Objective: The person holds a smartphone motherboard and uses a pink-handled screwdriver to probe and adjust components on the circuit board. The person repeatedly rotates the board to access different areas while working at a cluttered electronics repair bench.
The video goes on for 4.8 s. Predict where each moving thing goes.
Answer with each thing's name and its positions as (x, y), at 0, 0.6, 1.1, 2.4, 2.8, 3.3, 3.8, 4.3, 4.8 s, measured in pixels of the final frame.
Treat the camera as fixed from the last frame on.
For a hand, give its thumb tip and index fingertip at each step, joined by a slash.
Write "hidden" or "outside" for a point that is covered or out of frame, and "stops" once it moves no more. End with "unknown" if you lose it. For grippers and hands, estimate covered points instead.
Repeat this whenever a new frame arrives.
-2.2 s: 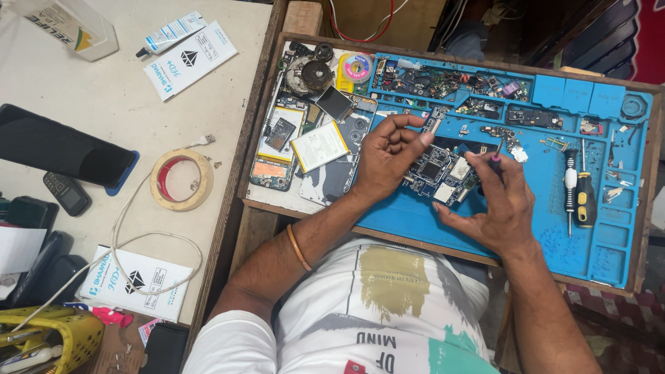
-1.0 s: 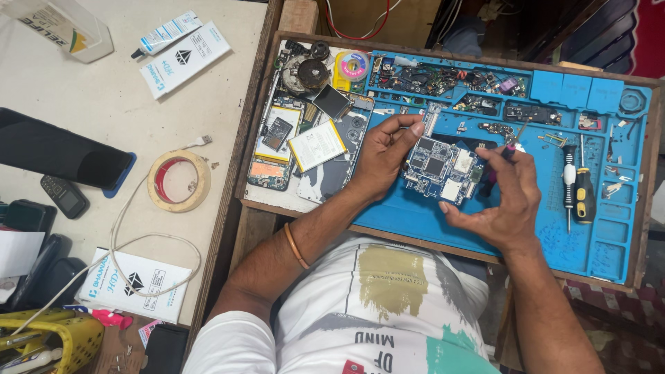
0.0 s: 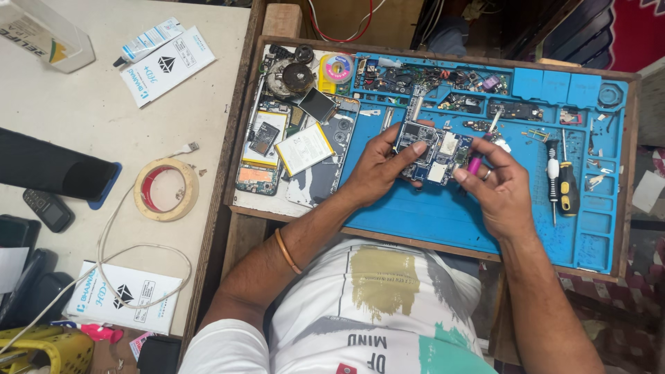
blue motherboard: (432, 153) (443, 155) (444, 155) (409, 125) (411, 127) (415, 132) (405, 118) (412, 131) (414, 129)
pink-handled screwdriver: (476, 161) (476, 180) hidden (483, 178) (515, 189) (494, 188) (450, 215) (492, 194) (489, 189)
left hand: (420, 146)/(431, 133) (421, 153)/(438, 149) (422, 156)/(438, 151) (386, 116)/(395, 95) (388, 117)/(396, 98) (392, 122)/(398, 105) (381, 112)/(380, 101) (389, 121)/(392, 101) (393, 120)/(394, 102)
right hand: (459, 172)/(467, 142) (468, 167)/(465, 164) (470, 165)/(466, 165) (459, 205)/(468, 154) (502, 185)/(496, 162) (475, 177)/(474, 156) (435, 204)/(426, 197) (476, 182)/(473, 162) (472, 175)/(469, 157)

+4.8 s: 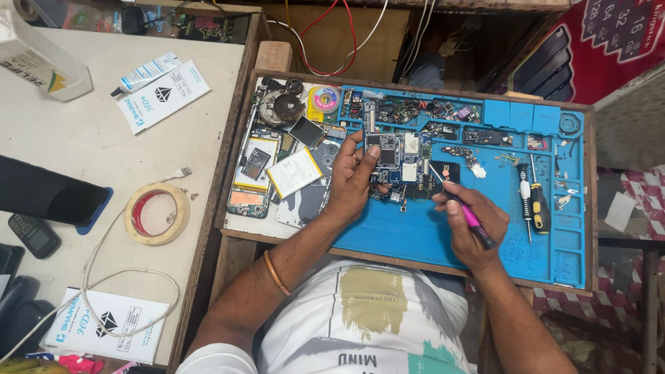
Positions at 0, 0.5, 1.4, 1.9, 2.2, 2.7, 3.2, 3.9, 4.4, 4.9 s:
blue motherboard: (396, 157) (390, 154) (401, 139) (400, 140) (407, 148) (405, 150) (400, 146) (393, 140) (398, 145) (399, 147)
pink-handled screwdriver: (465, 211) (461, 215) (439, 215) (435, 218) (446, 216) (461, 213) (457, 215) (466, 214) (451, 214) (441, 216)
left hand: (376, 149)/(378, 133) (369, 145)/(370, 133) (389, 159)/(379, 143) (389, 159)/(378, 144) (390, 162)/(379, 136) (388, 159)/(378, 141) (382, 156)/(374, 140) stops
right hand: (450, 199)/(446, 182) (446, 203)/(439, 188) (423, 207)/(426, 188) (419, 210)/(421, 193) (427, 207)/(426, 191) (442, 202)/(440, 190) (438, 205)/(439, 191) (450, 199)/(454, 184) (435, 203)/(439, 188) (427, 205)/(428, 192)

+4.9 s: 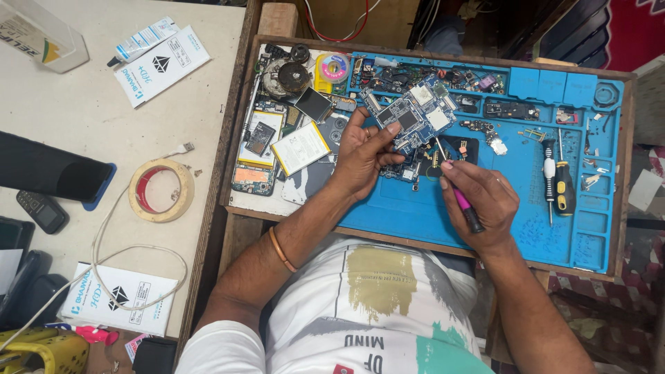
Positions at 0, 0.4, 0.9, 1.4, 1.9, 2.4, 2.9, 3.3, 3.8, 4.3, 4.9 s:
blue motherboard: (416, 116) (416, 116) (437, 151) (445, 164) (441, 162) (447, 152) (450, 152) (452, 147) (451, 150) (451, 152) (448, 147)
pink-handled screwdriver: (459, 193) (480, 193) (496, 184) (494, 191) (485, 194) (506, 181) (511, 180) (511, 171) (509, 172) (508, 177) (507, 182)
left hand: (395, 126)/(385, 110) (396, 127)/(386, 110) (412, 146)/(398, 100) (418, 158)/(421, 150) (419, 161)/(423, 146) (420, 166)/(421, 146) (423, 179)/(425, 148) (424, 183)/(431, 143) (426, 176)/(428, 150) (424, 178)/(425, 153) (420, 172)/(421, 143)
right hand: (445, 180)/(447, 167) (461, 175)/(467, 161) (459, 174)/(480, 157) (464, 172)/(477, 164) (458, 178)/(475, 171) (477, 172)/(491, 158) (477, 173)/(500, 159) (473, 172)/(502, 145) (469, 171)/(498, 147) (468, 174)/(497, 151) (472, 177)/(498, 156)

